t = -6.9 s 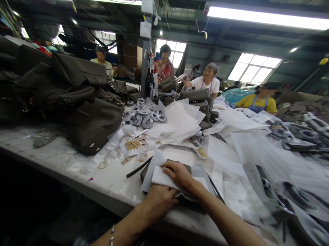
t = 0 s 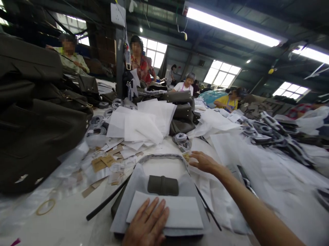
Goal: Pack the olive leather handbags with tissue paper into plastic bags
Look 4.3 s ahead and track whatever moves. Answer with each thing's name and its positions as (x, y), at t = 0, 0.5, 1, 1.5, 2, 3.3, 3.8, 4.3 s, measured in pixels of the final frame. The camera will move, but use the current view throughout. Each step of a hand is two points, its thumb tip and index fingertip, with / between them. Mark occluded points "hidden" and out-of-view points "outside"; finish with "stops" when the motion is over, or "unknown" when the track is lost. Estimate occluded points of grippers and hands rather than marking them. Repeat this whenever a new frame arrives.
folded white foam pad: (165, 211) (160, 207) (163, 211) (164, 212) (162, 208) (155, 203) (162, 202) (165, 202)
left hand: (162, 229)/(168, 211) (159, 225)/(166, 210) (161, 229)/(167, 211) (160, 227)/(168, 212) (158, 225)/(169, 211) (164, 232)/(171, 210) (159, 230)/(173, 213) (159, 229)/(169, 220)
right hand: (190, 162)/(187, 157) (186, 159)/(186, 156) (209, 166)/(207, 164) (212, 167)/(209, 166) (214, 180)/(211, 181) outside unknown

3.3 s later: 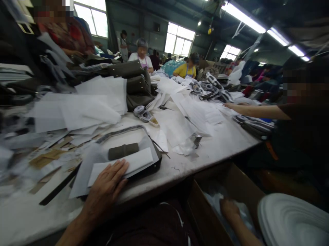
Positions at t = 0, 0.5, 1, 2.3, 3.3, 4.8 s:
olive leather handbag with white wrapping: (122, 161) (122, 161) (125, 160) (122, 162) (126, 163) (115, 165)
folded white foam pad: (121, 167) (129, 165) (131, 163) (125, 164) (130, 163) (119, 172)
white foam tube: hidden hidden (187, 183) (117, 185) (116, 184) (95, 191)
left hand: (125, 180)/(128, 164) (122, 181)/(131, 166) (120, 180)/(129, 171) (117, 176)/(130, 166) (128, 178)/(132, 165) (103, 183)/(117, 169)

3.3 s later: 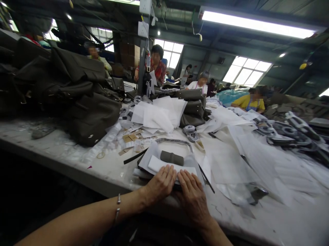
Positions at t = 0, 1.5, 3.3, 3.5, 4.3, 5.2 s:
olive leather handbag with white wrapping: (171, 167) (166, 159) (165, 169) (165, 168) (164, 164) (164, 156)
folded white foam pad: (172, 170) (164, 164) (166, 170) (166, 170) (165, 168) (158, 153)
white foam tube: (162, 180) (149, 175) stops
translucent wrapping strip: hidden (206, 172) (193, 189) (190, 188) (181, 185) (172, 187)
left hand: (172, 182)/(177, 172) (160, 172)/(168, 168) (171, 181)/(173, 176) (170, 181)/(177, 176) (169, 180)/(178, 175) (156, 164)/(165, 157)
right hand: (180, 187)/(177, 175) (198, 147)/(199, 146) (189, 230)/(197, 230) unknown

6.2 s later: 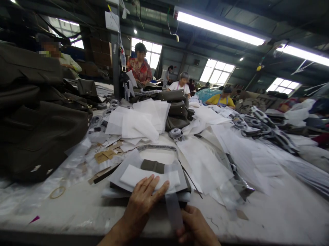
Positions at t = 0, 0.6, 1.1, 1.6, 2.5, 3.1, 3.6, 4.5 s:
folded white foam pad: (150, 180) (147, 184) hidden hidden (152, 183) stops
translucent wrapping strip: (174, 208) (176, 187) (172, 178) (173, 180) (174, 180) (176, 199) (179, 195) (178, 205)
left hand: (153, 193)/(168, 183) (152, 198)/(170, 193) unknown
right hand: (172, 208)/(171, 214) (173, 178)/(169, 178) (166, 166)/(169, 169) (171, 167)/(171, 161) (176, 206)/(170, 193) (167, 167)/(169, 171) (173, 165)/(172, 170) (197, 206)/(195, 206)

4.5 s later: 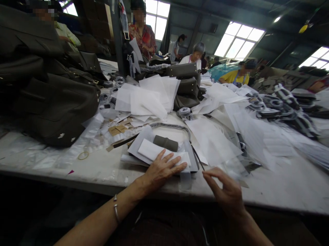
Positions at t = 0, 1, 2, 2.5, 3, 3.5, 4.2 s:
folded white foam pad: (164, 154) (164, 155) (155, 152) (162, 157) stops
translucent wrapping strip: (185, 171) (182, 194) (183, 160) stops
left hand: (175, 171)/(186, 165) (174, 170)/(185, 164) (170, 165)/(182, 164) (173, 170)/(181, 162) (182, 171)/(182, 165) stops
right hand: (204, 173)/(202, 173) (186, 225)/(184, 226) (175, 146)/(177, 142) (187, 170)/(184, 167) (187, 173)/(185, 168) (190, 199)/(181, 192) (191, 200)/(180, 192)

